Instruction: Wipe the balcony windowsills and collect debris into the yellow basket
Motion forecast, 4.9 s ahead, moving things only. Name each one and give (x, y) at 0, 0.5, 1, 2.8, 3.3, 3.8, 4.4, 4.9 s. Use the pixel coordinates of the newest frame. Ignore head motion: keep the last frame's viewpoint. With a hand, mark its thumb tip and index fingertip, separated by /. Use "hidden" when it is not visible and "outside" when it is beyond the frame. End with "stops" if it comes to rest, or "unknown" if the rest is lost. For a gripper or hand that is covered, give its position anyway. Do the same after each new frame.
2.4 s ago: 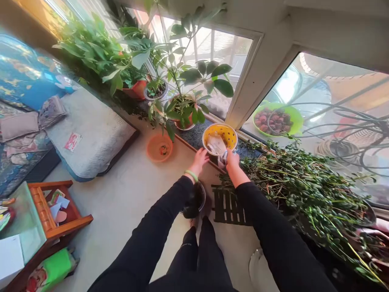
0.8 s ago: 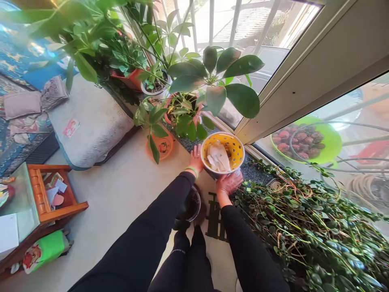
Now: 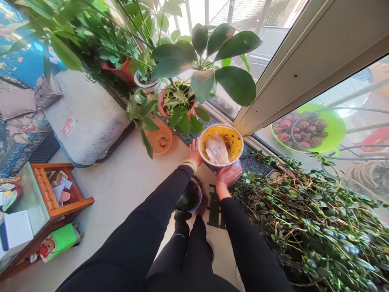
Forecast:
yellow perforated basket: (221, 145) (220, 145) (217, 142) hidden (208, 182) stops
white-grey wiping cloth: (231, 168) (230, 170) (212, 178) (202, 176) (215, 134) (242, 152) (240, 149) (243, 161)
right hand: (226, 165)/(231, 161) (226, 164)/(231, 161) (220, 176)/(219, 174) (210, 181)/(201, 176) (220, 144)/(215, 134) (244, 156)/(243, 146) (241, 156)/(241, 147) unknown

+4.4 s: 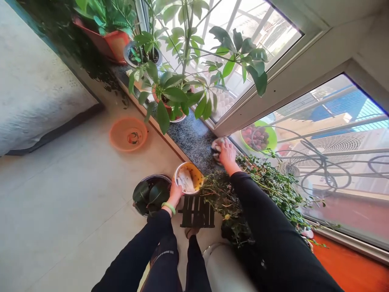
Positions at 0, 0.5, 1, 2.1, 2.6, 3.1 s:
yellow perforated basket: (188, 178) (188, 178) (189, 179) hidden (184, 184) (179, 191)
white-grey wiping cloth: (219, 147) (221, 156) (223, 166) (192, 174) (184, 173) hidden

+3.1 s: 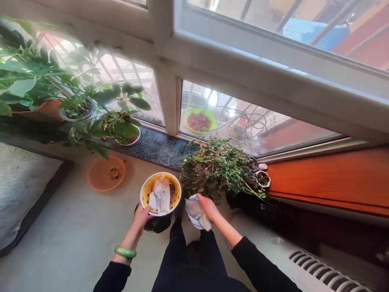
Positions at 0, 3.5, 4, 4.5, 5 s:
yellow perforated basket: (160, 194) (222, 197) (217, 193) (219, 193) (230, 194)
white-grey wiping cloth: hidden (233, 230) (229, 225) (232, 225) (256, 221)
bushy trailing potted plant: (219, 169) hidden hidden (161, 150) (161, 150)

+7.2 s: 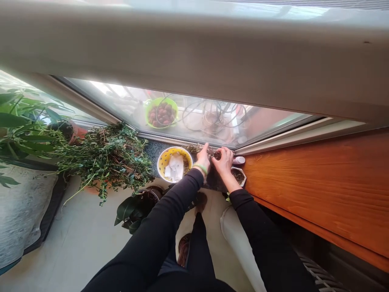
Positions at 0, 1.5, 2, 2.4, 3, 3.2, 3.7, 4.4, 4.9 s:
dried plant stems: (194, 148) (192, 146) (191, 146) (192, 146) (189, 146) (188, 143) (188, 145) stops
left hand: (208, 142)/(207, 147) (213, 148)/(212, 154) (212, 151)/(211, 154) (213, 150)/(212, 155) (210, 149)/(208, 153) stops
right hand: (214, 157)/(216, 152) (215, 162)/(221, 147) (215, 162)/(221, 147) (219, 161)/(221, 147) (213, 163)/(221, 147) (214, 163)/(221, 148) (219, 163)/(219, 149) stops

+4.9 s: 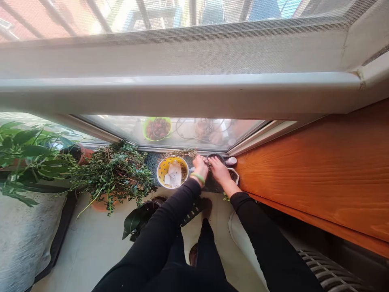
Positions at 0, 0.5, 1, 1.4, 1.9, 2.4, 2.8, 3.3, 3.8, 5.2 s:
left hand: (201, 153)/(199, 158) (202, 153)/(200, 159) (203, 154)/(201, 158) (201, 153)/(199, 159) (203, 153)/(201, 157) (204, 153)/(202, 158) (203, 152)/(200, 157) (202, 154)/(199, 159) (204, 157)/(202, 161) (193, 155)/(192, 164)
right hand: (212, 166)/(207, 159) (214, 165)/(209, 158) (214, 165)/(209, 159) (213, 165)/(209, 159) (212, 167)/(209, 158) (215, 162)/(213, 162) (211, 164)/(210, 160) (213, 165)/(210, 162) (213, 164)/(210, 164) (212, 166)/(211, 168)

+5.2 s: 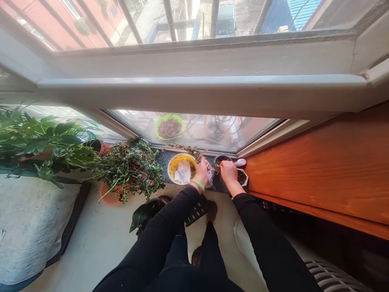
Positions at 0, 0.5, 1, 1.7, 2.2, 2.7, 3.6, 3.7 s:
dried plant stems: (191, 152) (175, 156) (167, 154) (195, 154) (184, 168) (184, 164) (186, 165) (177, 167)
left hand: (204, 153)/(203, 161) (182, 153)/(182, 162) (174, 152)/(174, 160) (189, 169)/(191, 163) (188, 165)/(186, 165) (186, 165)/(187, 160) (188, 170)/(185, 160) (188, 169)/(189, 161)
right hand: (221, 165)/(220, 167) (219, 165)/(219, 166) (225, 163)/(223, 165) (199, 168)/(207, 151) (189, 171)/(184, 165) (187, 168)/(187, 164) (193, 163)/(187, 161) (192, 161)/(185, 161)

